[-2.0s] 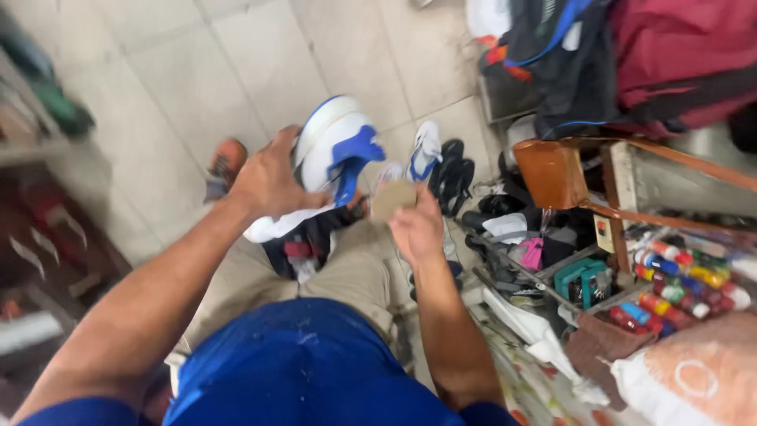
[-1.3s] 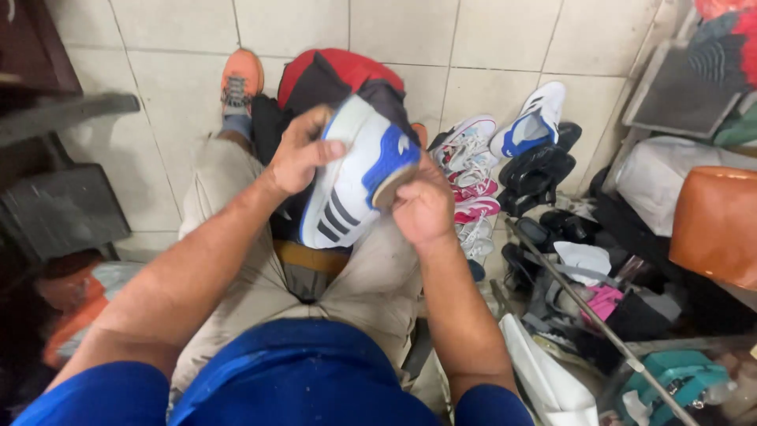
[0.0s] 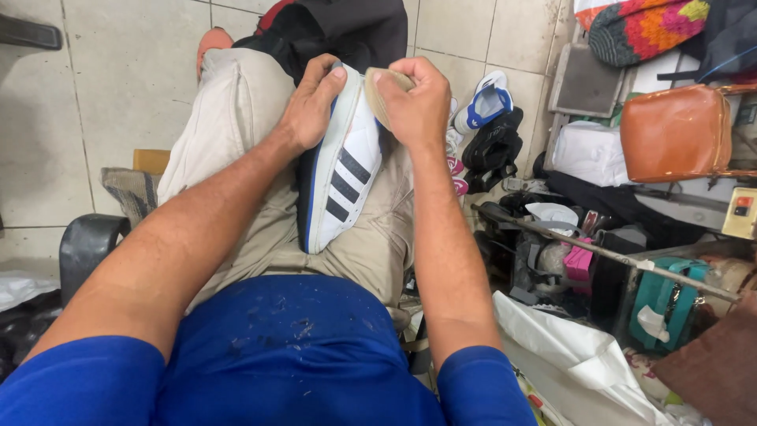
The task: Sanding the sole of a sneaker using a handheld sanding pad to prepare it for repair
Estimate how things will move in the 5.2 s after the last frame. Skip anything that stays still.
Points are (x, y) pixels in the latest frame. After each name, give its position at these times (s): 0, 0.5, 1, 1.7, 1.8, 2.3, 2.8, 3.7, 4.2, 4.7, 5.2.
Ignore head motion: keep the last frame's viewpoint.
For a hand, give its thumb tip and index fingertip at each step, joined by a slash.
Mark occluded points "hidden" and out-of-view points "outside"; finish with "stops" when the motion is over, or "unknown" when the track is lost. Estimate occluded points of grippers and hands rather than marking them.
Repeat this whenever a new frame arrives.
round tan sanding pad: (381, 92) (375, 99) (372, 89) (372, 100) (373, 94) (375, 93) (375, 97) (367, 106) stops
right hand: (380, 74)/(387, 77) (377, 84)/(381, 84) (370, 76)/(379, 72) (369, 87)/(377, 84) (372, 82)/(379, 82) (372, 79)/(381, 80) (373, 83)/(382, 84) (366, 89)/(373, 97) (373, 87)/(379, 92) (370, 94)/(375, 76) (371, 83)/(369, 85)

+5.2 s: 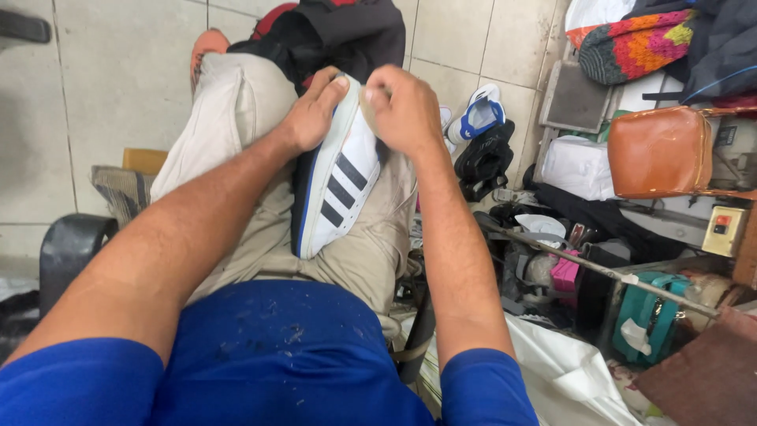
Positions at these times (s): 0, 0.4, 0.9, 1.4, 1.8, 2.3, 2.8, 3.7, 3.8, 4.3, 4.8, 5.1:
round tan sanding pad: (369, 110) (367, 109) (366, 110) (367, 116) (367, 113) (369, 111) (367, 116) (373, 133) (374, 125) (373, 134) stops
right hand: (372, 92)/(370, 93) (373, 92)/(368, 95) (369, 92)/(365, 98) (368, 95)/(367, 95) (371, 89)/(368, 89) (376, 85)/(370, 88) (370, 92)/(367, 92) (367, 103)/(361, 108) (369, 98)/(362, 95) (361, 105)/(361, 108) stops

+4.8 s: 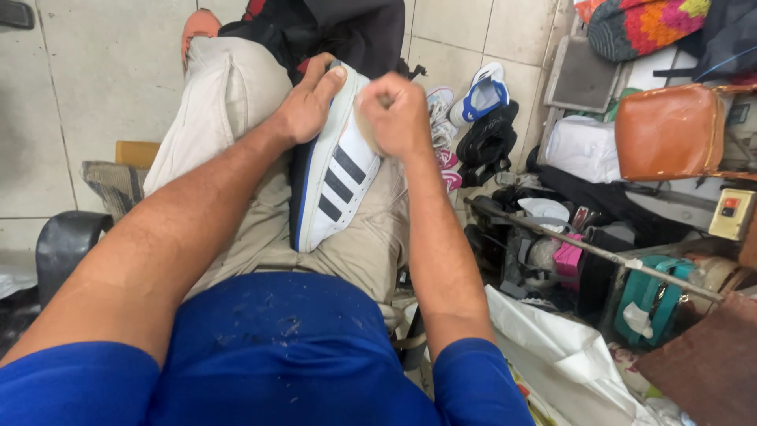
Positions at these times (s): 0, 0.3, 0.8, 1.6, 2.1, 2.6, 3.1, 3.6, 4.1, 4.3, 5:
white and blue sneaker with black stripes: (335, 159) (334, 158) (337, 160) (337, 159) (337, 159) (334, 158) (332, 161) (330, 156) (329, 158) (327, 159) (327, 177)
round tan sanding pad: (367, 125) (368, 122) (368, 112) (368, 105) (365, 117) (362, 126) (358, 131) (356, 142) (355, 148) (355, 148) (369, 160)
left hand: (338, 68)/(334, 59) (337, 69)/(334, 61) (338, 70)/(337, 64) (339, 69)/(339, 66) (337, 70)/(336, 65) (339, 67)/(330, 61) (339, 72)/(321, 62) (338, 63)/(320, 55) (340, 63)/(324, 55) (339, 64)/(321, 56) (361, 88)/(334, 68)
right hand: (366, 97)/(359, 101) (365, 96)/(361, 101) (369, 82)/(367, 87) (370, 80)/(368, 80) (373, 95)/(367, 97) (369, 104)/(364, 110) (361, 113)/(360, 117) (364, 129)/(361, 121) (351, 126)/(348, 130) (352, 125)/(346, 128) (367, 138)/(362, 140)

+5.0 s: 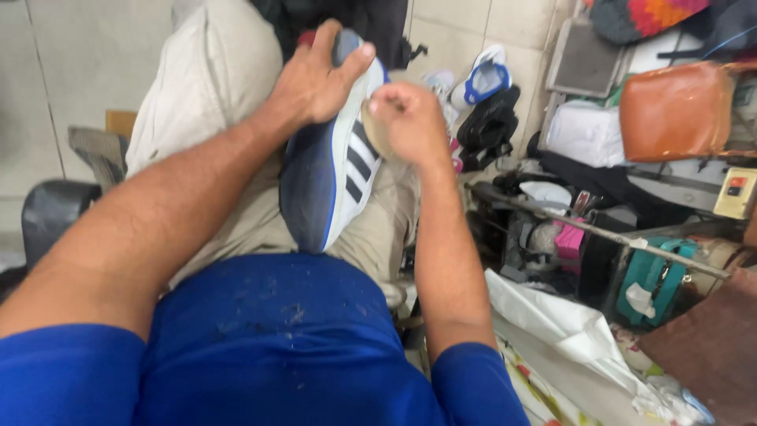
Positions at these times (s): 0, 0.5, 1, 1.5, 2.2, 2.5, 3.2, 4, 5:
white and blue sneaker with black stripes: (332, 147) (328, 145) (330, 148) (332, 150) (329, 147) (330, 143) (333, 148) (349, 138) (352, 138)
round tan sanding pad: (376, 128) (369, 126) (370, 119) (369, 108) (366, 117) (367, 103) (368, 91) (380, 125) (397, 95)
left hand: (370, 47)/(339, 30) (356, 47)/(333, 37) (353, 52)/(330, 34) (352, 53)/(330, 36) (349, 52)/(328, 33) (349, 50)/(328, 42) (347, 53)/(331, 38) (367, 51)/(373, 29) (371, 54)/(374, 29)
right hand: (375, 104)/(370, 106) (360, 103)/(359, 104) (362, 91)/(359, 91) (366, 79)/(362, 82) (360, 91)/(353, 101) (365, 69)/(362, 75) (372, 57)/(365, 66) (383, 103)/(381, 101) (403, 66)/(399, 71)

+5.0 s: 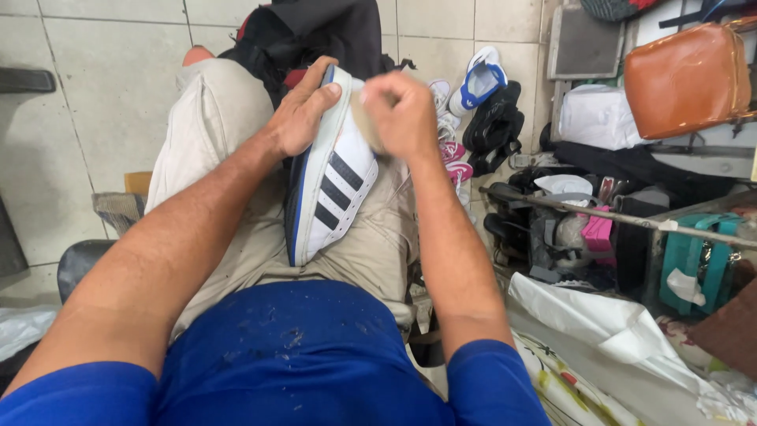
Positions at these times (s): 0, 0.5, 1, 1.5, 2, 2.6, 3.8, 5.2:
round tan sanding pad: (365, 121) (367, 127) (358, 143) (349, 141) (348, 138) (355, 110) (359, 118) (371, 112)
left hand: (334, 88)/(338, 64) (335, 87)/(339, 62) (347, 91)/(341, 58) (355, 98)/(336, 61) (350, 87)/(343, 66) (332, 80)/(344, 63) (333, 81)/(343, 65) (338, 87)/(346, 70)
right hand: (366, 93)/(363, 99) (360, 104)/(360, 106) (351, 125)/(353, 125) (345, 126)/(347, 121) (343, 126)/(344, 123) (360, 89)/(361, 96) (356, 97)/(355, 102) (363, 81)/(361, 83)

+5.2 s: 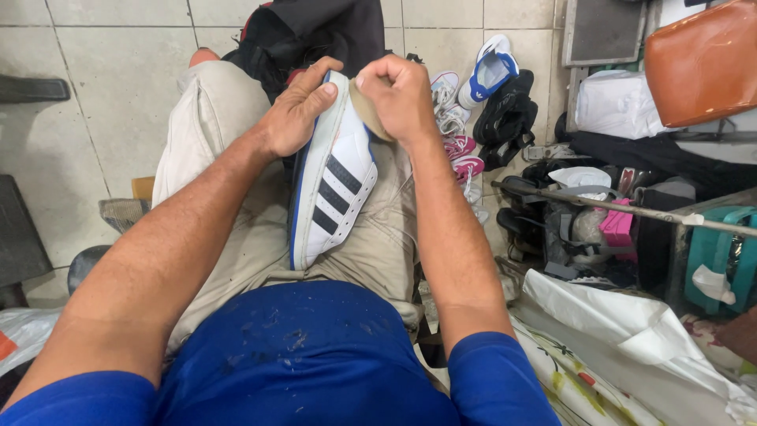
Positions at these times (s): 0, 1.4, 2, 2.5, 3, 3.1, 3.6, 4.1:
white and blue sneaker with black stripes: (332, 170) (333, 171) (331, 171) (328, 171) (317, 175) stops
round tan sanding pad: (368, 111) (373, 123) (362, 132) (361, 143) (342, 146) (341, 141) (337, 147) (336, 150)
left hand: (333, 87)/(342, 68) (335, 89)/(343, 71) (335, 89)/(343, 70) (344, 79)/(348, 62) (323, 84)/(324, 67) (315, 82)/(318, 67) stops
right hand: (359, 79)/(357, 82) (355, 96)/(355, 97) (355, 103)/(352, 111) (361, 118)/(353, 133) (340, 129)/(345, 117) (340, 128)/(352, 126) (331, 127)/(332, 128) (329, 130)/(329, 133)

